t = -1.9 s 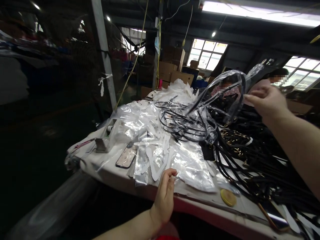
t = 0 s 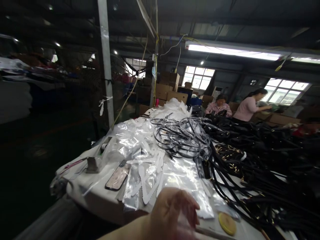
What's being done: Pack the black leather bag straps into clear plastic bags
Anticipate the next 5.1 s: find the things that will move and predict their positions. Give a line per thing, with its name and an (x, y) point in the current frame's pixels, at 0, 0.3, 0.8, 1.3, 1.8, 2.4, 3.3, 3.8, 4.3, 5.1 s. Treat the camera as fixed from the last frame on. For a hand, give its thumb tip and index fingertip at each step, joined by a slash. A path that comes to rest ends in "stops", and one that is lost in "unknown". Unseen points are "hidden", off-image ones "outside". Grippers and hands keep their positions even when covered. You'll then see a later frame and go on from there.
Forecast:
clear plastic sleeve bag: (184, 219) outside outside outside outside outside outside outside outside outside
left hand: (186, 196)/(200, 209) (210, 208)/(211, 228) outside (218, 237)/outside outside outside outside outside outside outside

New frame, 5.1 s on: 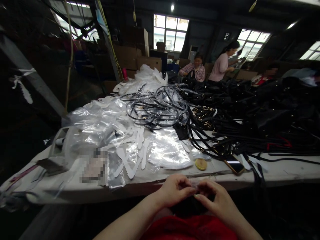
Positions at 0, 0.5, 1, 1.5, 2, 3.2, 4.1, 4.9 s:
clear plastic sleeve bag: (195, 187) (190, 189) (187, 187) (204, 201) (200, 170) (202, 187) (199, 207) (206, 193)
black leather strap: hidden (204, 141) (201, 135) (191, 163) (235, 153) (261, 176) (244, 177) (225, 172)
left hand: (197, 190)/(191, 192) (193, 187)/(193, 196) (191, 186)/(187, 198) (201, 202)/(201, 202) (200, 165)/(199, 169) (203, 192)/(200, 199) (209, 194)/(211, 202) (207, 179)/(207, 194)
right hand: (196, 194)/(195, 190) (211, 140)/(207, 138) (197, 135)/(198, 135) (213, 198)/(216, 204) (278, 137)/(288, 147) (272, 167)/(256, 168) (241, 173)/(232, 173) (214, 170)/(205, 162)

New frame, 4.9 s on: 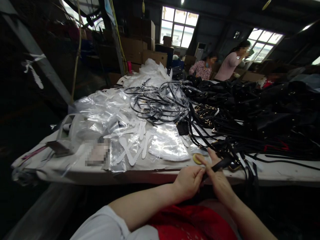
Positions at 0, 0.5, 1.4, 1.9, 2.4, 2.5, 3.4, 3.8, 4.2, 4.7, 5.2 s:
clear plastic sleeve bag: (201, 183) (200, 180) (198, 174) (197, 170) (196, 171) (196, 171) (214, 169) (209, 184) (211, 185) (215, 183) (211, 182)
black leather strap: (221, 165) (218, 168) (218, 164) (212, 161) (207, 162) (205, 162) (233, 151) (251, 155) (250, 157) (258, 150) (250, 154)
left hand: (203, 170)/(202, 183) (203, 168)/(202, 181) (200, 165)/(197, 176) (198, 162)/(196, 173) (196, 162)/(195, 173) (196, 161)/(196, 173) (226, 147)/(223, 161) (252, 174)/(235, 174) (258, 182)/(246, 172) (252, 170)/(239, 175) (244, 165)/(238, 175)
right hand: (211, 162)/(202, 155) (223, 155)/(210, 150) (228, 147)/(216, 147) (221, 146)/(212, 144) (215, 150)/(206, 146) (209, 153)/(201, 147) (246, 139)/(233, 135) (265, 145)/(259, 143) (257, 151)/(251, 149) (269, 137)/(248, 137) (266, 141)/(249, 138)

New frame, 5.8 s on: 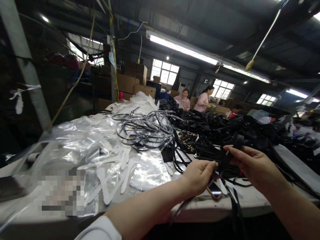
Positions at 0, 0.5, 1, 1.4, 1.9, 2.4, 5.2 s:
clear plastic sleeve bag: (195, 199) (207, 191) (215, 186) (218, 181) (226, 173) (221, 174) hidden
black leather strap: (223, 162) (232, 152) (230, 162) (234, 158) (238, 159) (231, 159) hidden
left hand: (216, 163)/(221, 177) (218, 174)/(223, 170) (227, 155)/(228, 155) (230, 148)/(231, 149) (241, 133)/(239, 135) (238, 124)/(236, 125) (119, 192)/(123, 189)
right hand: (227, 151)/(225, 148) (230, 143)/(231, 146) (226, 150)/(224, 150) (232, 137)/(228, 140) (246, 106)/(239, 113) (237, 119)/(231, 122) unknown

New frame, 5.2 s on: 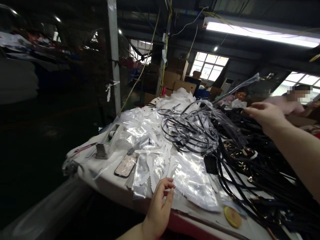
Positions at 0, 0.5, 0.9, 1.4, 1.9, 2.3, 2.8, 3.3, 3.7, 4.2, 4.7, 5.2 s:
clear plastic sleeve bag: hidden (190, 177) (188, 183) (186, 192) (187, 196) (191, 203) (201, 221) (196, 215) outside outside outside outside
left hand: (171, 190)/(174, 188) (169, 196)/(171, 202) (171, 199)/(173, 206) (164, 192)/(167, 197) (180, 197)/(182, 186) (192, 207)/(194, 198) (199, 231)/(207, 235) (187, 174)/(187, 179) (218, 227)/(215, 236) outside outside outside

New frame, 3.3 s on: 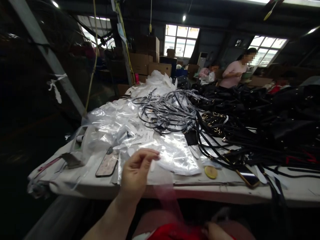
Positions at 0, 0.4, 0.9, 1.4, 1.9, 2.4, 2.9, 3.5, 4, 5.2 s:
clear plastic sleeve bag: (164, 187) (193, 198) (199, 194) (201, 197) (201, 199) (202, 200) (201, 201) (201, 197) (200, 197) (179, 185)
black leather strap: hidden hidden hidden hidden hidden hidden hidden (206, 145) (208, 136) (207, 164)
left hand: (152, 155)/(154, 160) (194, 186)/(192, 193) (197, 196)/(197, 200) (201, 201)/(201, 204) (204, 208)/(204, 210) (203, 206)/(202, 209) (201, 209)/(199, 207) (203, 204)/(196, 205) (200, 200)/(195, 203) (188, 170)/(187, 173)

